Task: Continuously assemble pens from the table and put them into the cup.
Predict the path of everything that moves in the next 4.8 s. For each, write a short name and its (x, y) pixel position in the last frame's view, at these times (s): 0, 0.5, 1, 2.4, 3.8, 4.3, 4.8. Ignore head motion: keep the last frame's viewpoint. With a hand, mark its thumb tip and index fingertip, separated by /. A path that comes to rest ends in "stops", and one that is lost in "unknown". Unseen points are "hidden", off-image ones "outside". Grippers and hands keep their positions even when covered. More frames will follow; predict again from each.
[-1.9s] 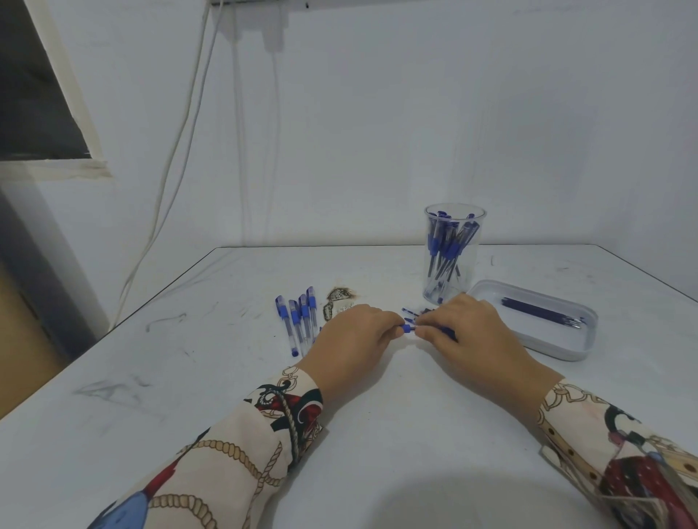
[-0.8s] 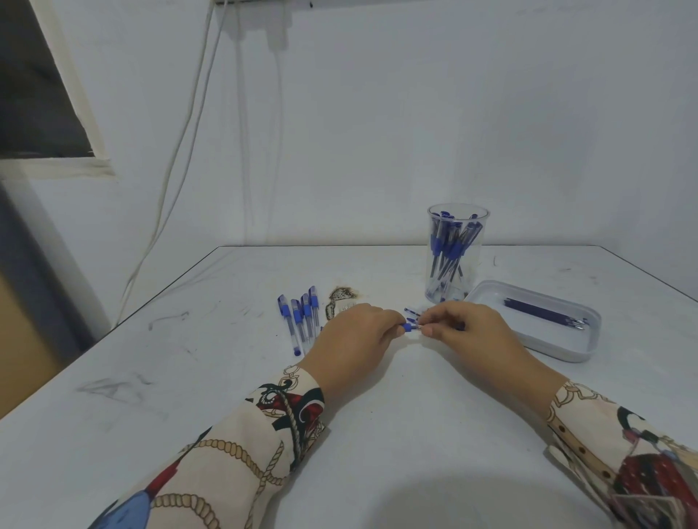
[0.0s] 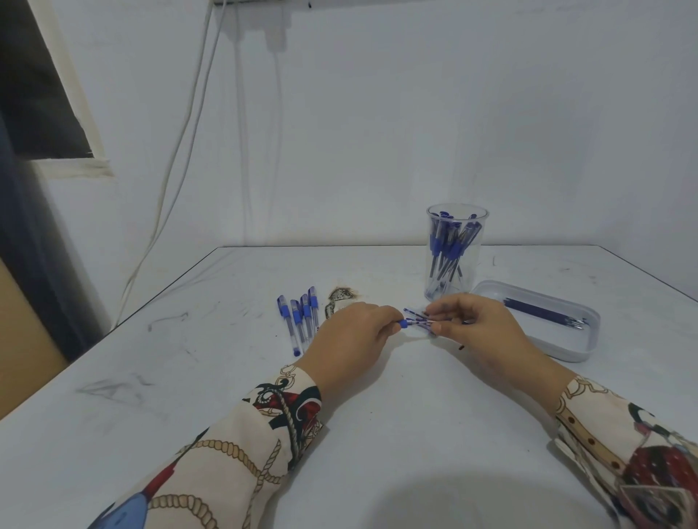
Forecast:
clear pen with blue grip: (401, 324) (393, 320) (395, 322) (381, 318) (401, 325) stops
small metal pen tip: (429, 323) (441, 336) (442, 343) stops
thin blue ink refill: (416, 323) (406, 320) (408, 322) (452, 321) hidden hidden hidden
thin blue ink refill: hidden hidden hidden hidden hidden (525, 304) (519, 291)
left hand: (397, 316)/(401, 312) (387, 312)/(392, 313) (390, 313)/(396, 311) (379, 304)/(386, 300) (397, 318)/(403, 314) (399, 318)/(406, 314) (393, 315)/(400, 311)
right hand: (431, 327)/(427, 313) (447, 338)/(433, 331) (445, 335)/(430, 319) (473, 323)/(468, 326) (553, 323)/(538, 325) (550, 319)/(537, 320) (539, 289)/(531, 292)

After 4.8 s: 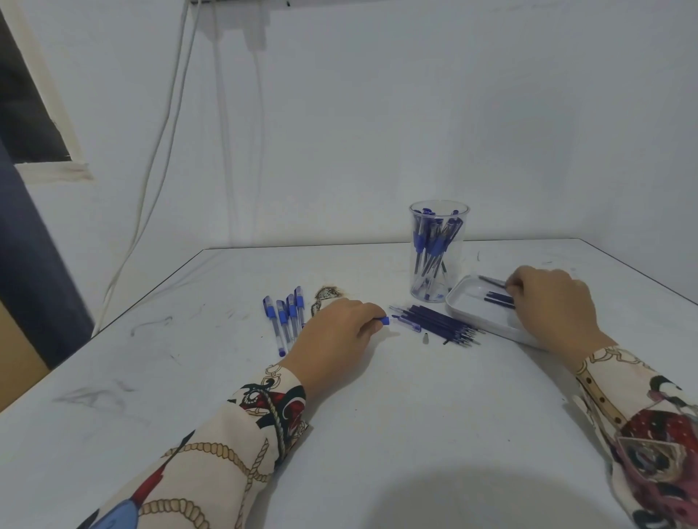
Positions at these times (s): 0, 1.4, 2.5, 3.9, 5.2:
clear pen with blue grip: (383, 321) (376, 309) (398, 320) (388, 314) (393, 310)
small metal pen tip: (425, 338) (425, 338) hidden (410, 311) (407, 308)
thin blue ink refill: (501, 285) (427, 300) (412, 319) (401, 313) hidden
left hand: (377, 312)/(384, 308) (366, 305)/(383, 289) (394, 319)/(398, 310) (383, 310)/(386, 303) (391, 311)/(392, 305)
right hand: (520, 282)/(512, 285) (451, 301)/(434, 297) (405, 329)/(394, 291) (416, 309)/(414, 302) (411, 295)/(410, 316)

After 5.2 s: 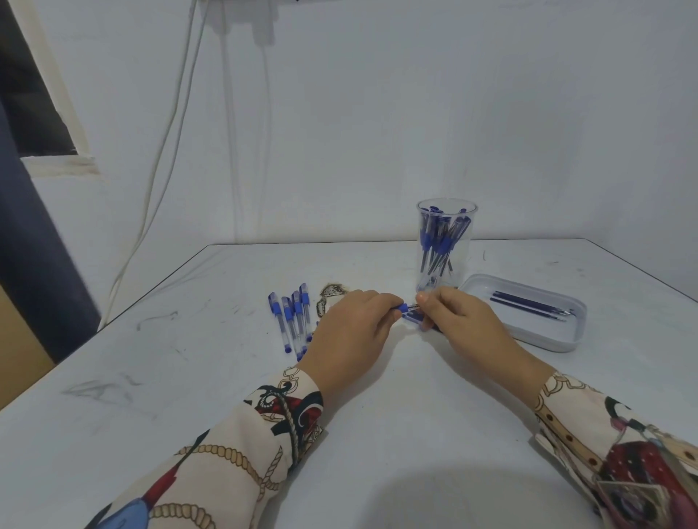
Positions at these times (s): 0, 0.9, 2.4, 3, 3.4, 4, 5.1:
clear pen with blue grip: (400, 308) (399, 306) (377, 307) (385, 311) (391, 311) (396, 309) (486, 176)
clear and blue pen cap: (413, 320) (413, 320) (409, 314) (404, 308) (413, 310) (413, 308) (517, 154)
small metal pen tip: (414, 307) (410, 305) (392, 306) (398, 310) hidden hidden hidden
left hand: (398, 309)/(399, 302) (398, 307)/(399, 300) (373, 304)/(378, 298) (382, 306)/(386, 295) (389, 307)/(389, 300) (391, 305)/(390, 302) (446, 255)/(413, 225)
right hand: (418, 293)/(417, 314) (413, 298)/(412, 307) (418, 304)/(411, 305) (412, 309)/(402, 299) (412, 312)/(411, 306) (414, 312)/(412, 301) (524, 146)/(525, 129)

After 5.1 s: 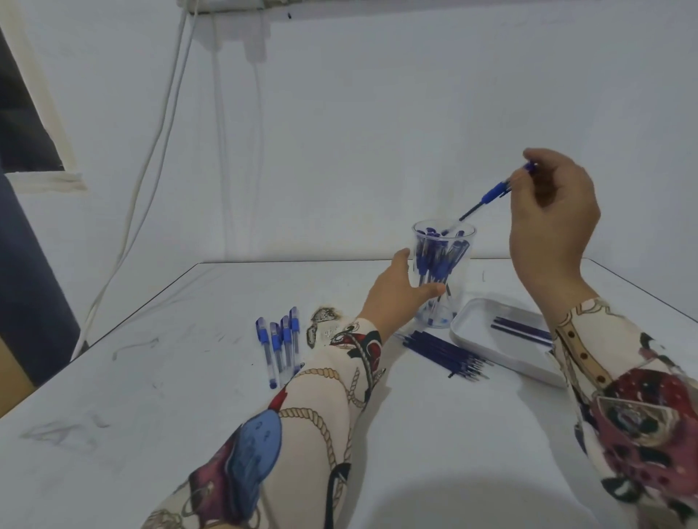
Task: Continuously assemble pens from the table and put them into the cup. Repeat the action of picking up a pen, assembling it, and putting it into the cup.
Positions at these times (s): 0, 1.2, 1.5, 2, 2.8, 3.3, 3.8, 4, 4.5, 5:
clear pen with blue grip: (296, 333) hidden hidden (372, 347) (386, 355) (371, 350) (362, 347) (364, 349) (379, 358) (383, 358)
clear and blue pen cap: (293, 314) hidden hidden (406, 341) (399, 355) (394, 352) (405, 364) (403, 362) hidden hidden
small metal pen tip: hidden hidden hidden hidden hidden hidden (370, 342) (374, 345) (394, 359) (401, 356)
left hand: (443, 281)/(409, 248) (297, 320)/(293, 330) (305, 329)/(297, 339) (346, 346)/(361, 345) (399, 355)/(387, 353) (386, 348)/(380, 330) (356, 334)/(362, 332) (361, 339)/(363, 338) (380, 352)/(387, 340) (380, 351)/(386, 343)
right hand: (525, 170)/(526, 152) (391, 358)/(383, 363) (397, 357)/(390, 360) (411, 343)/(407, 311) (397, 355)/(388, 343) (408, 348)/(395, 332) (420, 349)/(409, 344) (413, 352)/(409, 343) (395, 367)/(392, 357) (393, 356)/(396, 344)

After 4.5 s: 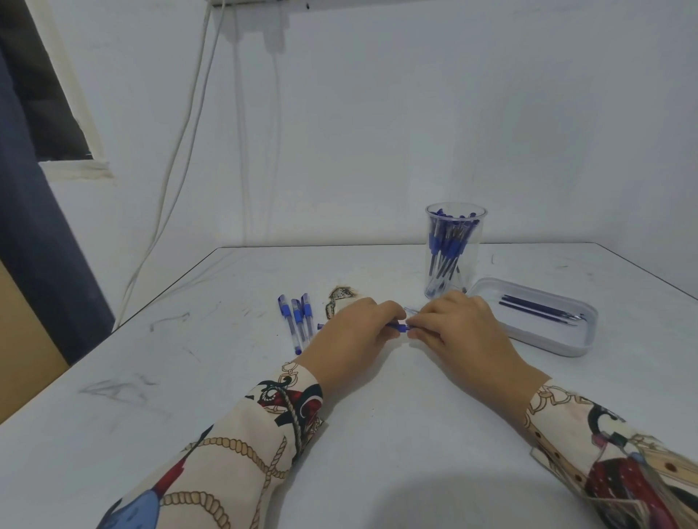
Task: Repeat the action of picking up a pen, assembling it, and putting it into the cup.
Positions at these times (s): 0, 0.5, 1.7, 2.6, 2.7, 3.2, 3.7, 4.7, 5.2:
clear pen with blue grip: (396, 326) (400, 325) (398, 322) (380, 314) (380, 314) (383, 318) (390, 321) (369, 314) (371, 316)
small metal pen tip: (409, 328) (415, 325) (412, 323) (422, 319) (418, 329) (417, 335) stops
thin blue ink refill: hidden hidden hidden (394, 313) (394, 313) (397, 317) (404, 320) (454, 319) (451, 320)
left hand: (396, 322)/(402, 312) (396, 321)/(402, 314) (394, 318)/(399, 313) (375, 309)/(383, 306) (374, 309)/(382, 308) (376, 309)/(385, 307) (386, 316)/(394, 313) (361, 302)/(371, 304) (366, 311)/(373, 310)
right hand: (410, 336)/(407, 327) (408, 325)/(411, 316) (414, 319)/(407, 317) (427, 316)/(420, 314) (422, 326)/(412, 327) (415, 325)/(406, 317) (414, 324)/(409, 304) (478, 311)/(469, 316) (470, 315)/(458, 315)

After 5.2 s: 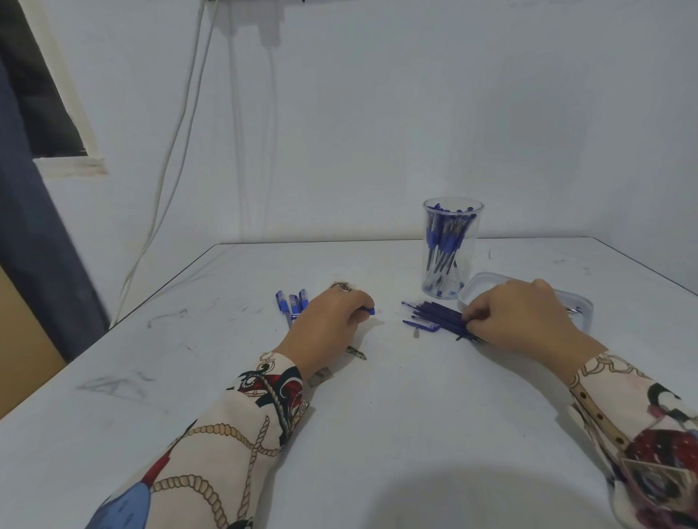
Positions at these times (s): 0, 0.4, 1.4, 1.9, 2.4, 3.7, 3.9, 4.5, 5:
clear pen with blue grip: (369, 311) (371, 311) (374, 313) (381, 315) (382, 316) (383, 296) stops
thin blue ink refill: hidden hidden hidden (517, 301) (518, 302) (443, 294) stops
left hand: (363, 306)/(371, 305) (363, 306)/(372, 305) (368, 306)/(377, 306) (375, 312)/(382, 311) (376, 310)/(385, 308) (370, 291)/(389, 277) (371, 291)/(390, 277) (374, 294)/(391, 280) (376, 297)/(392, 288)
right hand: (467, 308)/(455, 310) (443, 316)/(448, 320) (445, 310)/(445, 315) (540, 302)/(530, 306) (541, 301)/(533, 305) (458, 282)/(451, 284) (453, 284)/(447, 285) stops

